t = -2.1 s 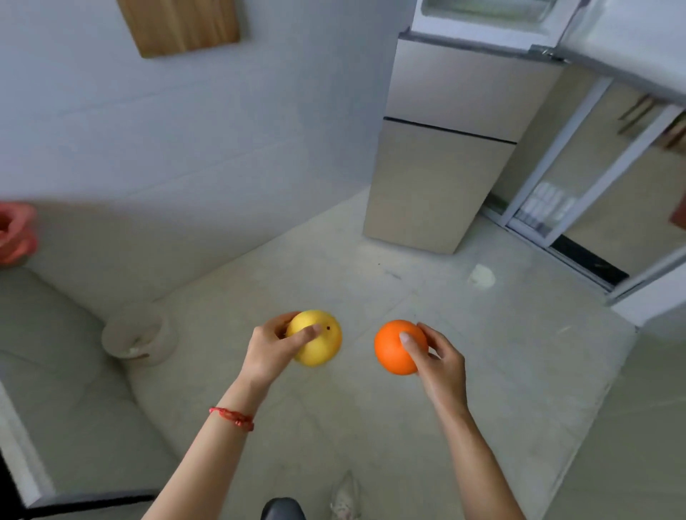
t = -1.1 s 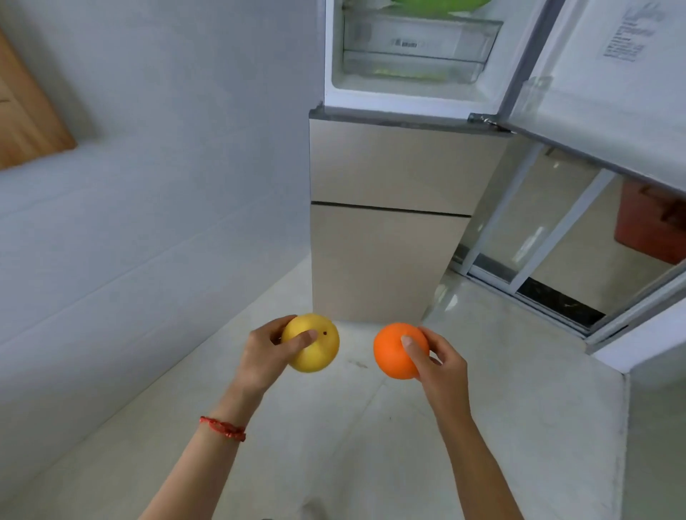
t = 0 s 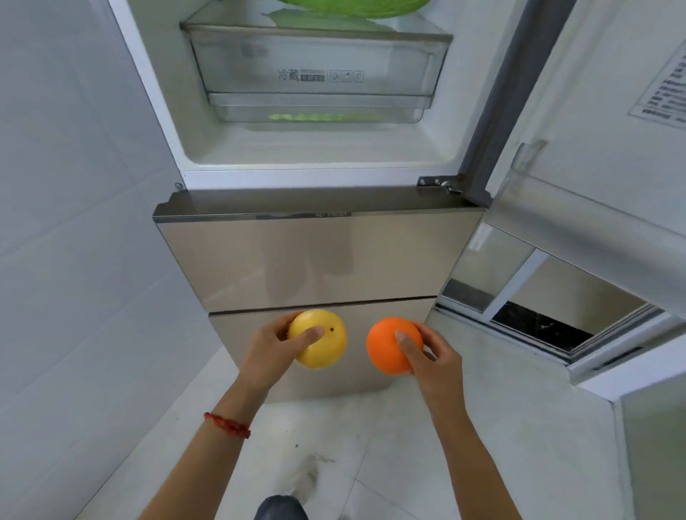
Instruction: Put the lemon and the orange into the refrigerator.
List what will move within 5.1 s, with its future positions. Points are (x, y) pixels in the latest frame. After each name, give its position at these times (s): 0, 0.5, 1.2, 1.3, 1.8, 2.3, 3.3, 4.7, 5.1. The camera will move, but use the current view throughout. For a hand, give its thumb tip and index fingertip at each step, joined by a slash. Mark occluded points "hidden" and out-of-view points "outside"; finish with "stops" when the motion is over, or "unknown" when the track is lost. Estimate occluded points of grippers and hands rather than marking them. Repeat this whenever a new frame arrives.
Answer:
yellow lemon: (317, 338) (371, 308) (442, 299) (451, 287) (520, 200) (525, 159) (431, 173) (266, 89) (258, 91)
orange: (394, 345) (438, 354) (542, 383) (563, 371) outside (666, 202) (657, 240) stops
clear plastic refrigerator drawer: (318, 77) (318, 77) (318, 77) (318, 77) (318, 77) (318, 77) (318, 77) (318, 77) (324, 93)
left hand: (327, 326)/(316, 310) (377, 302)/(378, 286) (452, 296)/(458, 278) (461, 282)/(468, 265) (529, 186)/(532, 163) (537, 147)/(537, 122) (434, 166)/(433, 140) (268, 98)/(262, 85) (262, 101)/(254, 87)
right hand: (398, 334)/(409, 319) (443, 337)/(464, 330) (559, 367)/(588, 364) (584, 355)/(611, 350) outside (680, 159)/outside (557, 154)/(576, 125) (350, 81)/(344, 101) (352, 87)/(345, 107)

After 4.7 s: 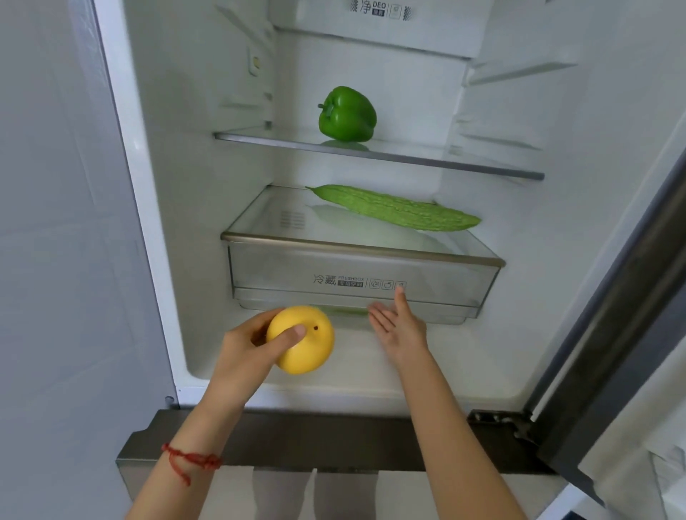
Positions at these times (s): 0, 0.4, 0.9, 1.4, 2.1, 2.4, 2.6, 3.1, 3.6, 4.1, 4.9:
yellow lemon: (300, 340) (291, 349) (280, 391) (285, 395) (345, 280) (339, 297) (325, 293) (344, 299) stops
clear plastic refrigerator drawer: (359, 283) (358, 293) (354, 340) (371, 381) (367, 362) (366, 358) (368, 357) (370, 360) (380, 387) stops
left hand: (300, 326)/(296, 307) (292, 333)/(287, 313) (289, 368)/(279, 343) (297, 364)/(288, 326) (365, 266)/(349, 260) (355, 285)/(342, 278) (341, 283)/(325, 280) (348, 271)/(327, 267) (361, 286)/(361, 257) outside/(353, 470) outside
right hand: (391, 288)/(381, 301) (393, 296)/(381, 309) (405, 333)/(387, 351) (414, 359)/(395, 377) (413, 360)/(395, 369) (413, 361)/(394, 373) (414, 361)/(396, 370) (413, 362)/(397, 371) (416, 391)/(403, 389) (416, 517)/(433, 466) outside

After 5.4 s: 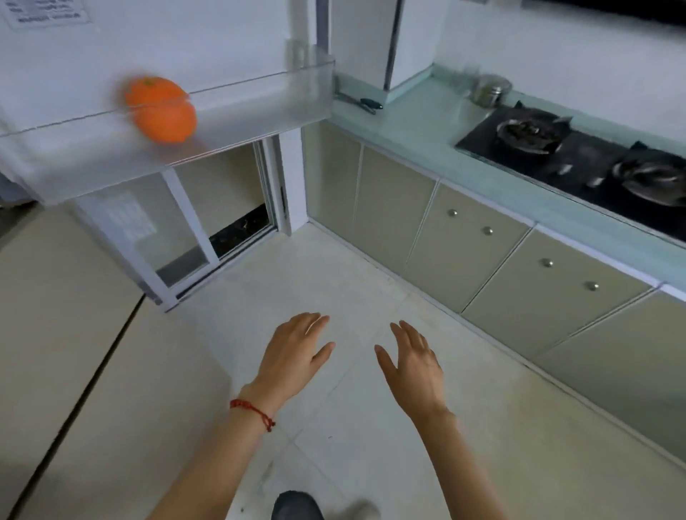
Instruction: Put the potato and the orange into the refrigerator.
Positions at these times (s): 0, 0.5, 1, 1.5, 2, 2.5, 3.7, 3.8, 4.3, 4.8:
left hand: (331, 342)/(323, 327) (491, 374)/(480, 359) (584, 441)/(579, 424) outside outside outside outside outside outside outside
right hand: (379, 343)/(393, 319) (541, 414)/(565, 406) outside outside outside outside outside outside outside outside

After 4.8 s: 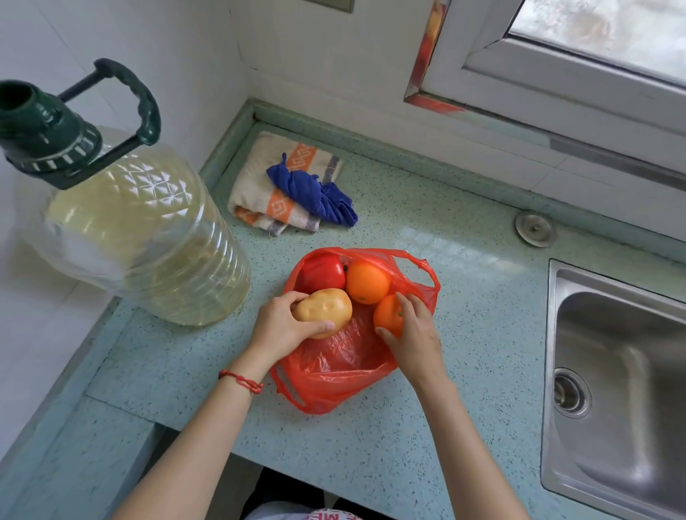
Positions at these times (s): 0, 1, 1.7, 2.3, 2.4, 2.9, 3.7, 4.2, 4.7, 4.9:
potato: (324, 311) (434, 371) outside outside outside hidden hidden hidden hidden hidden
orange: (391, 315) (520, 427) outside outside outside hidden hidden hidden hidden hidden
left hand: (335, 322)/(312, 292) (440, 397)/(427, 354) outside outside outside unknown
right hand: (378, 325)/(399, 288) (529, 442)/(554, 421) outside outside unknown

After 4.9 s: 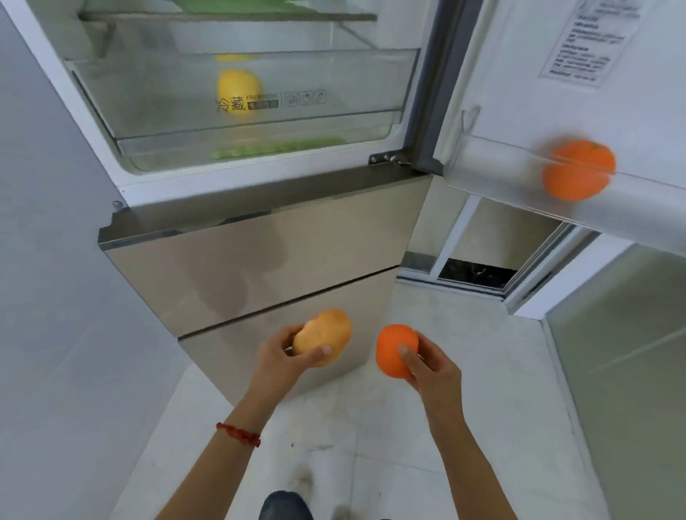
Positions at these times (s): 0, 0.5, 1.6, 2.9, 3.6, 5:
potato: (323, 337) (395, 316) (571, 177) (570, 119) (408, 75) outside
orange: (398, 351) (464, 370) outside (651, 202) stops
left hand: (332, 349)/(313, 326) (399, 326)/(390, 303) (580, 186)/(575, 154) (594, 122)/(575, 92) (418, 82)/(394, 46) outside
right hand: (399, 348)/(411, 332) (468, 366)/(488, 360) outside (651, 166)/(681, 152) (497, 74)/(502, 45) outside

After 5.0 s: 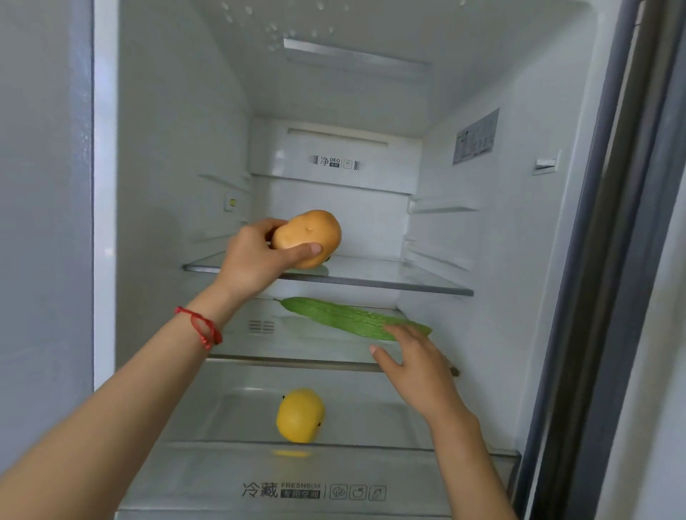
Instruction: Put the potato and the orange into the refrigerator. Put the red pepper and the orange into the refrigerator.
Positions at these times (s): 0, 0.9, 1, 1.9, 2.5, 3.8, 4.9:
potato: (308, 239) (358, 251) (354, 251) (354, 253) (354, 253) hidden hidden
left hand: (327, 247)/(300, 229) (369, 252)/(346, 237) (366, 250)/(344, 228) (327, 371)/(309, 333) outside unknown
right hand: (372, 340)/(383, 316) (375, 351)/(384, 327) (375, 351)/(384, 327) (376, 393)/(385, 357) outside unknown

